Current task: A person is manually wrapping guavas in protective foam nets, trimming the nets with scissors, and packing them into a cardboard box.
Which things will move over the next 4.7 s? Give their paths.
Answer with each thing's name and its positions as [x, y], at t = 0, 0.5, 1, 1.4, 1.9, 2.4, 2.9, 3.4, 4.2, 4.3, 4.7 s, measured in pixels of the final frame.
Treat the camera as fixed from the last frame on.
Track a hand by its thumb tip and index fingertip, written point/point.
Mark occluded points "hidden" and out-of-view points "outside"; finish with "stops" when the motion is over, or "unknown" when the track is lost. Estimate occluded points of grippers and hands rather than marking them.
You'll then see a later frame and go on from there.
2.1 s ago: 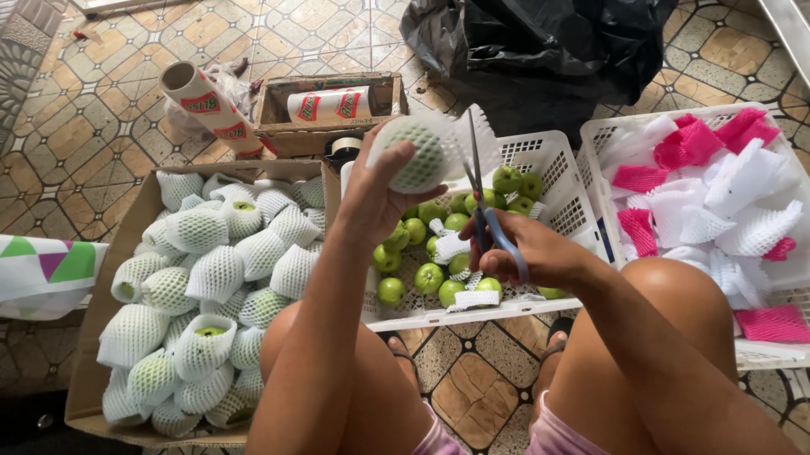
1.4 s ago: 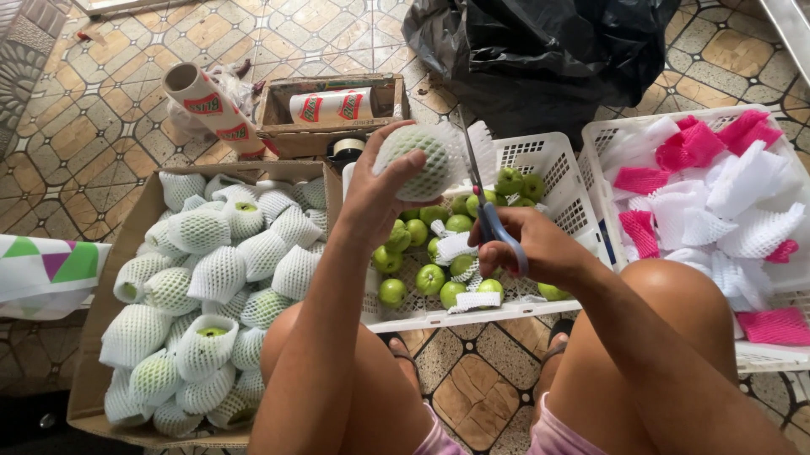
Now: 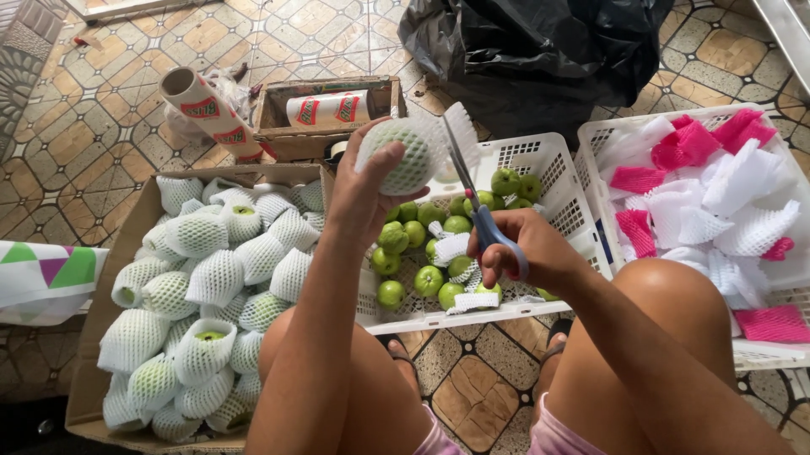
guava wrapped in white foam net: [399, 155] [399, 155] [410, 154] [409, 152] [406, 151] [394, 151] [372, 143] [387, 146] [403, 159] stops
left hand: [395, 145]/[387, 118] [396, 146]/[388, 117] [393, 135]/[397, 137] [384, 131]/[396, 135] [370, 122]/[402, 126] [352, 125]/[395, 137] [320, 132]/[379, 139] [403, 149]/[364, 110] [415, 168]/[393, 118] [417, 171]/[397, 119] [417, 171]/[400, 119]
right hand: [476, 260]/[475, 258] [474, 260]/[476, 258] [471, 251]/[475, 248] [470, 257]/[474, 246] [469, 263]/[471, 246] [466, 270]/[470, 249] [464, 277]/[469, 256] [461, 273]/[466, 259] [470, 256]/[473, 255] stops

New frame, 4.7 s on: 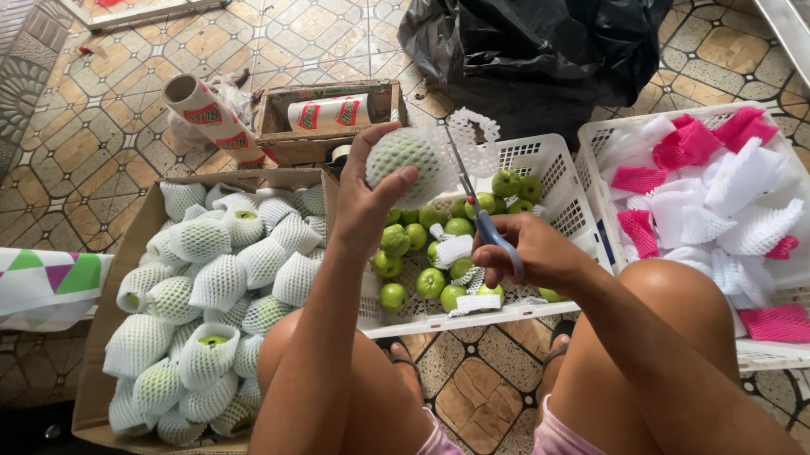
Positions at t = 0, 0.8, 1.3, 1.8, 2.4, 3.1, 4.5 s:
guava wrapped in white foam net: [405, 166] [408, 172] [405, 170] [385, 161] [385, 162] [408, 173] [381, 153]
left hand: [414, 175]/[397, 122] [411, 179]/[405, 129] [404, 176]/[401, 126] [377, 156]/[372, 117] [377, 158]/[373, 117] [402, 174]/[405, 128] [326, 134]/[378, 134]

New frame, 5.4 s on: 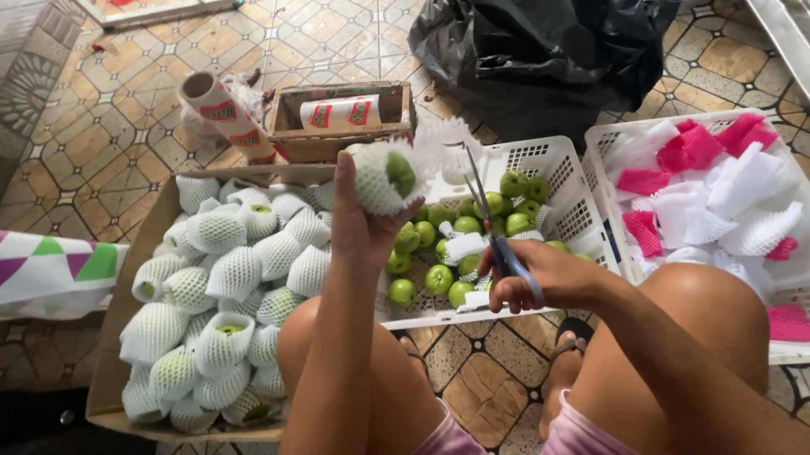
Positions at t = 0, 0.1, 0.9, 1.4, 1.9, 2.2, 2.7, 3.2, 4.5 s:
guava wrapped in white foam net: [386, 177] [381, 181] [378, 214] [392, 219] [394, 218] [392, 217] [398, 219] [404, 222] [392, 216]
blue-handled scissors: [492, 230] [483, 248] [446, 268] [460, 252] [459, 249] [462, 248] [466, 244] [469, 236] [487, 246]
left hand: [340, 155]/[373, 157] [357, 160]/[367, 160] [380, 194]/[369, 194] [414, 213]/[389, 199] [415, 213]/[388, 194] [412, 213]/[385, 194] [418, 213]/[391, 195] [423, 216]/[400, 198] [353, 199]/[387, 199]
right hand: [495, 295]/[480, 278] [491, 312]/[474, 294] [461, 314]/[438, 309] [465, 302]/[445, 297] [464, 301]/[455, 298] [464, 295]/[469, 298] [467, 287]/[469, 293] [466, 276]/[470, 283] [477, 273]/[490, 264]

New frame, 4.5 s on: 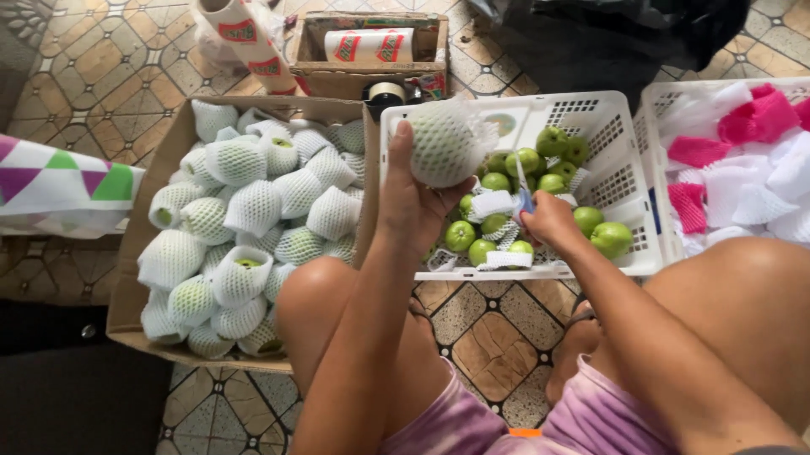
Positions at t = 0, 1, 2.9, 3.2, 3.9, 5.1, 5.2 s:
guava wrapped in white foam net: [443, 144] [270, 194] hidden hidden [269, 232] stops
blue-handled scissors: [525, 195] [489, 215] [502, 223] stops
white foam net sleeve: hidden hidden [794, 220] outside [755, 136] [486, 109] [492, 118]
left hand: [400, 121]/[434, 128] [260, 173]/[284, 179] unknown
right hand: [510, 224]/[523, 215] [502, 240]/[507, 235] [785, 253]/[802, 251] outside outside/[806, 131] [558, 79]/[555, 91] [556, 85]/[553, 96]

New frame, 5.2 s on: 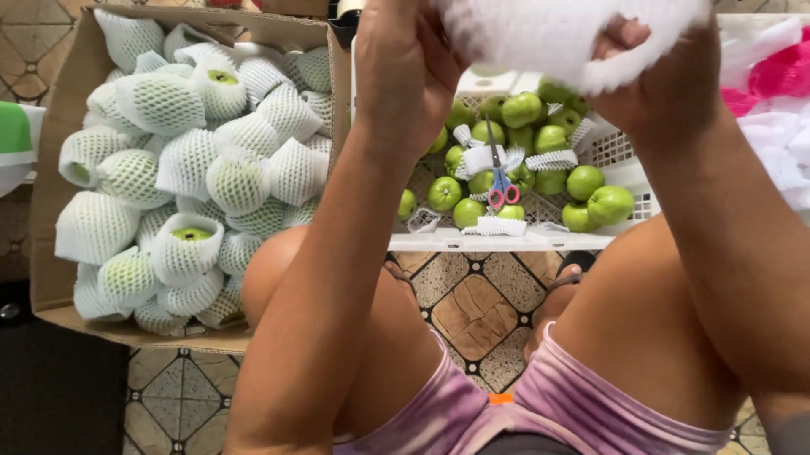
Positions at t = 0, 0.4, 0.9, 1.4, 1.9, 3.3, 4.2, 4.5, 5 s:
white foam net sleeve: [563, 35] [546, 62] [533, 51] [515, 75] [520, 217] [606, 31] [601, 43] [611, 20] [636, 26]
large green guava: [610, 203] [610, 203] [610, 203] [627, 221] [644, 87] [675, 44] [650, 26] [673, 15] [708, 13]
left hand: outside [504, 8]/[515, 34] [510, 17]/[514, 31] [529, 66]/[500, 39] [568, 177]/[571, 159] [609, 131]/[543, 0] [566, 130]/[565, 113] [629, 96]/[579, 102] [576, 80]/[572, 84]
right hand: outside/[641, 11] [555, 79]/[555, 83] [603, 203]/[606, 171] [623, 241]/[631, 195] [685, 83]/[660, 64] [678, 62]/[628, 9] [673, 46]/[622, 29] [692, 40]/[627, 19] [701, 47]/outside

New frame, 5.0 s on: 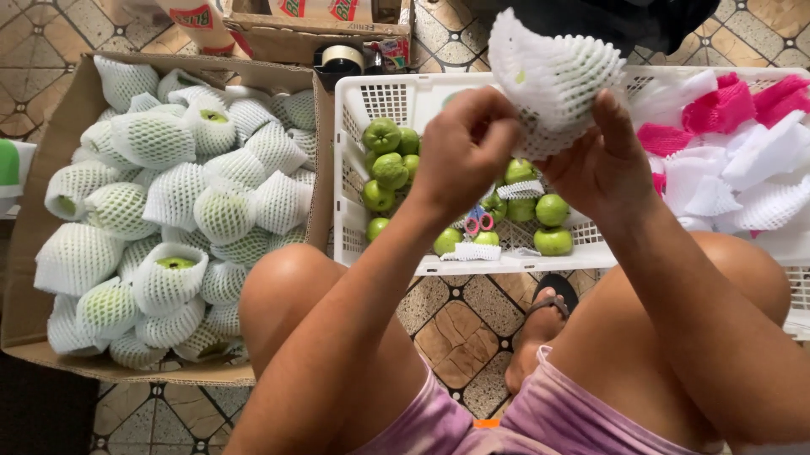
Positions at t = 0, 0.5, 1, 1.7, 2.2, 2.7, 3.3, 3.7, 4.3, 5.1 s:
white foam net sleeve: [554, 82] [538, 110] [559, 95] [539, 110] [548, 91] [583, 87] [604, 88] [550, 112] [484, 63] [461, 59]
large green guava: [570, 82] [541, 104] [564, 104] [531, 114] [549, 102] [574, 70] [594, 68] [538, 98] [464, 76] [435, 80]
left hand: [513, 125]/[509, 129] [487, 78]/[500, 98] [487, 93]/[493, 85] [484, 78]/[527, 104] [555, 124]/[560, 105] [540, 134]/[552, 97] [566, 145]/[579, 153] [484, 66]/[469, 30] [408, 42]/[466, 42] [408, 39]/[416, 42]
right hand: [602, 100]/[549, 61] [599, 109]/[538, 85] [618, 92]/[567, 66] [532, 151]/[512, 117] [524, 143]/[567, 66] [573, 115]/[601, 65] [642, 105]/[604, 99] [533, 135]/[557, 92] [612, 58]/[509, 62] [479, 225]/[493, 218]

